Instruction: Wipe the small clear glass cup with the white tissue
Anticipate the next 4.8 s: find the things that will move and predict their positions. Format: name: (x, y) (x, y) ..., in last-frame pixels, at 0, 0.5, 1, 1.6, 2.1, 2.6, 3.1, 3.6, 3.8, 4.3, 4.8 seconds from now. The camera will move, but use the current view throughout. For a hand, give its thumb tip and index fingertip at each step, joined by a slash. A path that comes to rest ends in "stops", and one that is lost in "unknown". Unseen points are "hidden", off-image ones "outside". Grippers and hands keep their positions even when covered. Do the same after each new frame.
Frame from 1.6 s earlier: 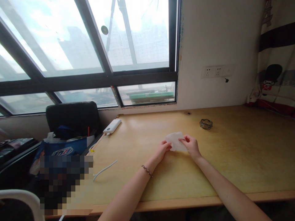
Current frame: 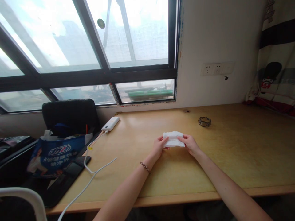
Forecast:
white tissue: (174, 139) (176, 134) (174, 139) (175, 139) (174, 136) (173, 141) (174, 138) (176, 139) (175, 144) (179, 144) (175, 140)
left hand: (169, 138)/(170, 138) (167, 136)/(171, 136) (168, 141)/(171, 138) (168, 138)/(170, 136) (168, 138)/(169, 136) (166, 140)/(167, 138) (165, 140)/(167, 138) (166, 140)/(169, 138) (165, 136)/(169, 132) (175, 147)/(179, 146) (173, 142)/(175, 141)
right hand: (178, 138)/(177, 137) (180, 136)/(179, 131) (183, 131)/(177, 132) (179, 137)/(178, 137) (180, 138)/(178, 137) (182, 140)/(178, 138) (186, 130)/(177, 132) (182, 134)/(180, 134) (181, 136)/(179, 136) (182, 133)/(180, 132) (181, 133)/(172, 137)

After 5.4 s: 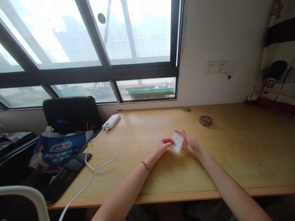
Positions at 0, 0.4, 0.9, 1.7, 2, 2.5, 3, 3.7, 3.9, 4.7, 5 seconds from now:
white tissue: (177, 142) (175, 145) (179, 138) (179, 136) (176, 137) (175, 140) (192, 139) (216, 139) stops
left hand: (173, 144)/(175, 145) (175, 143)/(179, 143) (177, 144)/(181, 146) (170, 136)/(169, 134) (172, 139)/(170, 135) (174, 145)/(175, 148) (174, 144)/(171, 149) (173, 143)/(171, 149) (173, 143)/(171, 149) (165, 134)/(171, 136) (168, 135)/(174, 137)
right hand: (183, 131)/(175, 131) (182, 132)/(174, 134) (187, 128)/(180, 128) (187, 130)/(183, 125) (183, 135)/(182, 127) (179, 140)/(175, 139) unknown

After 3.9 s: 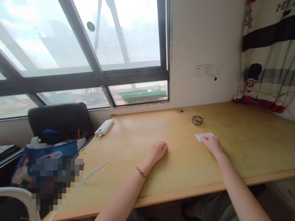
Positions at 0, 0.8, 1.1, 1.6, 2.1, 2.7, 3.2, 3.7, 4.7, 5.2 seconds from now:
left hand: (167, 145)/(165, 150) (158, 136)/(164, 138) (161, 136)/(167, 139) (162, 137)/(167, 142) (163, 137)/(167, 142) (158, 138)/(165, 141) (160, 138)/(165, 143) stops
right hand: (204, 138)/(203, 141) (159, 135)/(162, 142) (160, 135)/(164, 146) (158, 138)/(162, 148) (157, 138)/(162, 146) (160, 138)/(156, 144) stops

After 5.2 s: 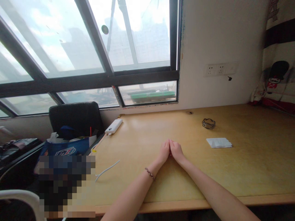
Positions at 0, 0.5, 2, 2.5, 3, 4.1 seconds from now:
white tissue: (219, 143) (219, 143) (219, 143) (195, 141) (172, 139) (180, 140)
small clear glass cup: (209, 123) (209, 123) (209, 123) (209, 123) (209, 123) (180, 118)
left hand: (170, 139)/(175, 146) (169, 140)/(175, 145) (175, 143)/(176, 144) (178, 147)/(179, 147) (189, 133)/(190, 132) (182, 123)/(184, 119)
right hand: (170, 140)/(166, 147) (170, 140)/(166, 147) (187, 138)/(195, 135) unknown

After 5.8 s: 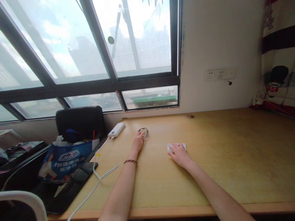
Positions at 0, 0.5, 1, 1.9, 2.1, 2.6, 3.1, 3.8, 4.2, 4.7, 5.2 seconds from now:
white tissue: (177, 148) (177, 148) (179, 147) (148, 148) (143, 147) stops
left hand: (143, 138)/(146, 133) (149, 136)/(148, 129) (171, 149)/(174, 142) (151, 149)/(152, 152) (146, 148)/(146, 149) (146, 148)/(143, 147) (160, 145)/(162, 144) (178, 142)/(182, 147) stops
right hand: (169, 153)/(169, 149) (168, 153)/(168, 149) (172, 145)/(170, 149) (179, 138)/(178, 138) (176, 141)/(176, 139) (176, 141)/(176, 140) (178, 138)/(175, 148) (176, 142)/(171, 150) stops

